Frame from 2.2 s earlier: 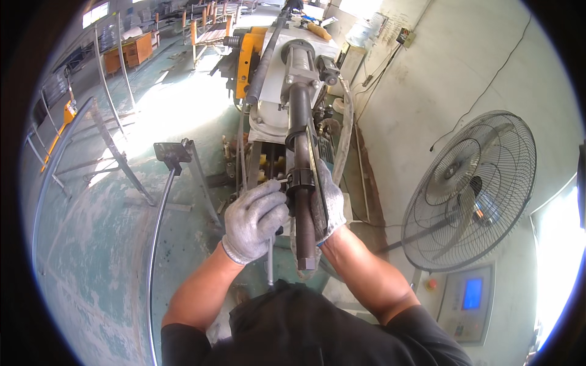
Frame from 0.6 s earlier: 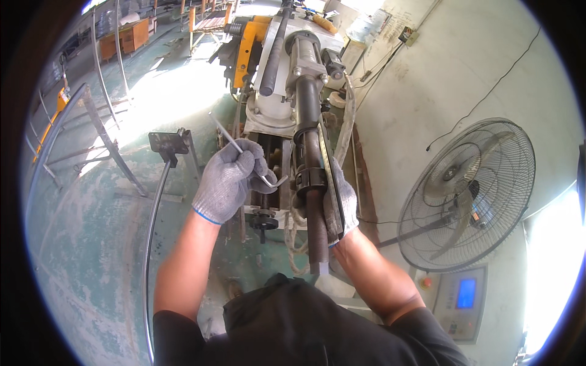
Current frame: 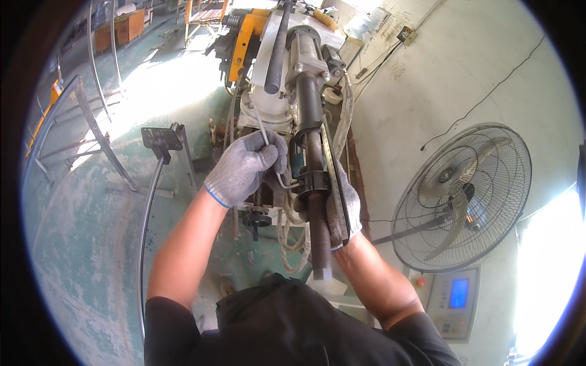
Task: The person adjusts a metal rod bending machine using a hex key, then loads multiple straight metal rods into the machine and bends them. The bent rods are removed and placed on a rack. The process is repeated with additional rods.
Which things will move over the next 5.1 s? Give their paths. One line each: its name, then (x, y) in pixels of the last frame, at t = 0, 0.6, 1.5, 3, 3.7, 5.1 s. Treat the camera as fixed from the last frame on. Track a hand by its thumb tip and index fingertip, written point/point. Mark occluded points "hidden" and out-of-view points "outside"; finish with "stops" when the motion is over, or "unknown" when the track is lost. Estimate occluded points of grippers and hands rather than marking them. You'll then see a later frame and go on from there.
silver L-shaped hex key: (267, 145) (281, 143) (276, 142) (256, 197) (274, 233) (263, 149)
left hand: (280, 147)/(283, 148) (293, 149)/(294, 156) (289, 144)/(289, 153) (274, 172)/(274, 172) (287, 219)/(295, 210) (270, 148)/(283, 149)
right hand: (327, 168)/(309, 168) (329, 165)/(310, 171) (327, 170)/(311, 170) (330, 153)/(308, 159) (331, 156)/(310, 165) (329, 166)/(311, 168)

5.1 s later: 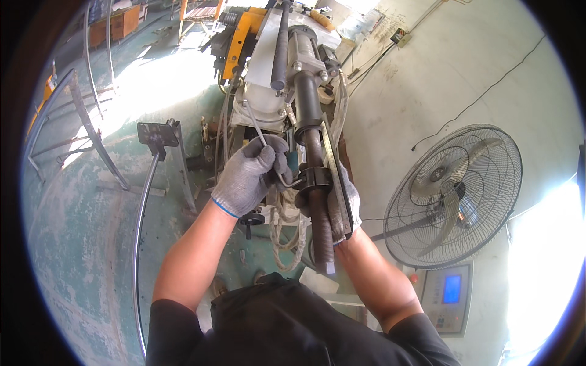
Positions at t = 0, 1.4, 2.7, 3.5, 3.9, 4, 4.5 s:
silver L-shaped hex key: (264, 145) (278, 133) (284, 229) (280, 234) (289, 235) stops
left hand: (271, 144)/(283, 145) (285, 141)/(291, 145) (316, 271)/(305, 266) (290, 229)/(297, 215) (298, 238)/(305, 223) (296, 237)/(303, 222) (292, 236)/(299, 219)

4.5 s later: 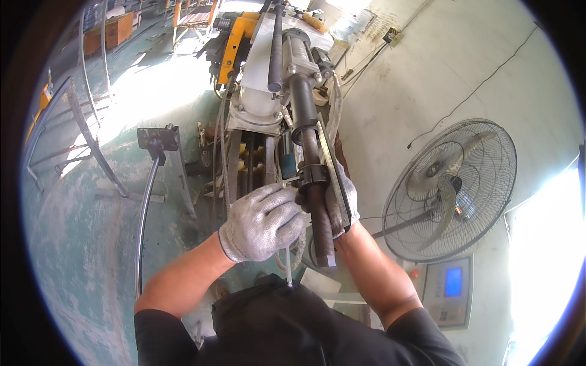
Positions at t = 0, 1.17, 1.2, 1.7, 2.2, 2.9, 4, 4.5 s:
silver L-shaped hex key: (287, 233) (290, 235) (290, 235) (243, 150) (271, 144) (287, 141) (274, 136) (269, 145)
left hand: (293, 232)/(299, 215) (290, 216)/(296, 204) (288, 216)/(295, 205) (262, 154)/(270, 156) (283, 150)/(288, 152) (290, 145)/(295, 154) (292, 148)/(291, 149) (271, 118)/(276, 131)
right hand: (322, 163)/(309, 163) (332, 161)/(315, 156) (332, 161)/(315, 156) (329, 166)/(305, 170) (335, 167)/(306, 176) (327, 168)/(305, 175) (329, 163)/(307, 171) (326, 159)/(308, 164)

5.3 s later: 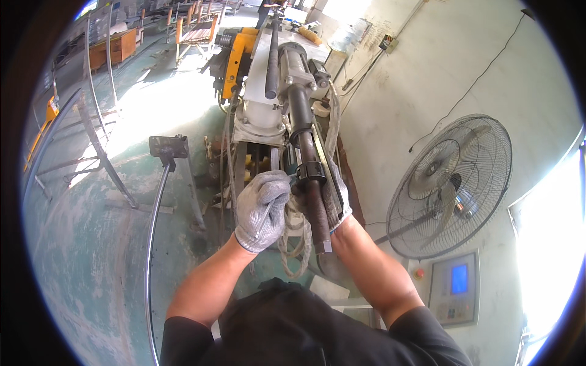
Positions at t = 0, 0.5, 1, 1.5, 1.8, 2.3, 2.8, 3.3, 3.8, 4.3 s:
silver L-shaped hex key: (269, 208) (232, 174) (254, 148) (266, 147) (276, 146) (273, 143) (280, 139) (272, 143) (263, 193) (257, 186)
left hand: (287, 192)/(287, 187) (256, 172)/(259, 172) (264, 145)/(272, 151) (273, 144)/(281, 150) (283, 142)/(289, 150) (283, 143)/(288, 150) (287, 133)/(291, 142) (276, 106)/(274, 107) (260, 206)/(252, 193) (275, 187)/(278, 180)

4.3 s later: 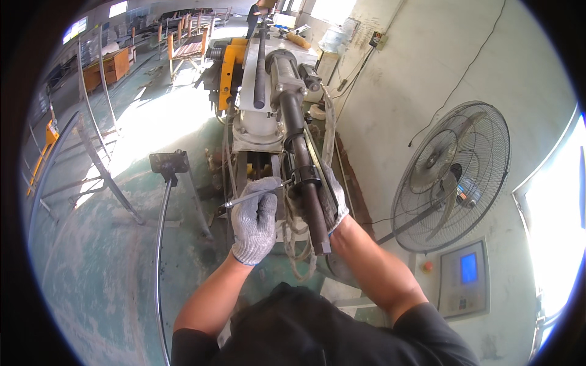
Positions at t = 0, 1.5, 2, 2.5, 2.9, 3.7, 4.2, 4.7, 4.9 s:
silver L-shaped hex key: (255, 194) (238, 172) (259, 159) (273, 159) (274, 154) (262, 143) (254, 152) (253, 158) (252, 160)
left hand: (272, 194)/(274, 186) (258, 174)/(262, 177) (265, 160)/(274, 168) (278, 158)/(283, 163) (280, 154)/(285, 160) (269, 131)/(272, 137) (229, 107)/(245, 118) (225, 118)/(235, 127) (224, 121)/(231, 131)
right hand: (324, 160)/(298, 175) (325, 162)/(295, 182) (326, 164)/(294, 181) (327, 166)/(296, 182) (329, 166)/(298, 182) (325, 163)/(298, 179) (324, 156)/(297, 172) (325, 143)/(297, 167) (305, 154)/(298, 166)

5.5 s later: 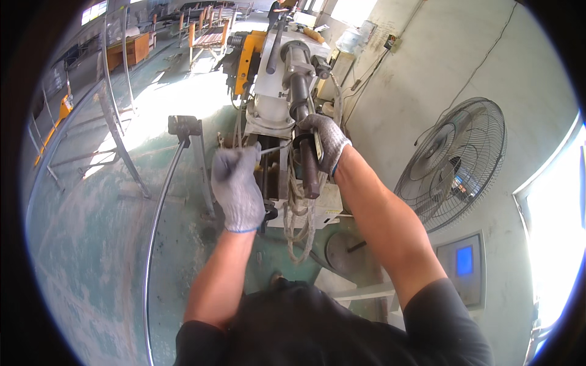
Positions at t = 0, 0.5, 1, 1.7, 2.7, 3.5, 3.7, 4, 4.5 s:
silver L-shaped hex key: (262, 153) (251, 164) (256, 140) (263, 147) (265, 115) (278, 119) (279, 116) (275, 117) (270, 114)
left hand: (246, 151)/(241, 163) (219, 182)/(218, 172) (265, 136)/(272, 138) (279, 145)/(278, 140) (272, 110)/(277, 118) (287, 114)/(289, 122) (286, 112)/(288, 120) (282, 112)/(286, 119) (281, 112)/(282, 122)
right hand: (302, 124)/(301, 129) (313, 118)/(302, 132) (317, 124)/(295, 136) (319, 127)/(294, 136) (326, 133)/(296, 140) stops

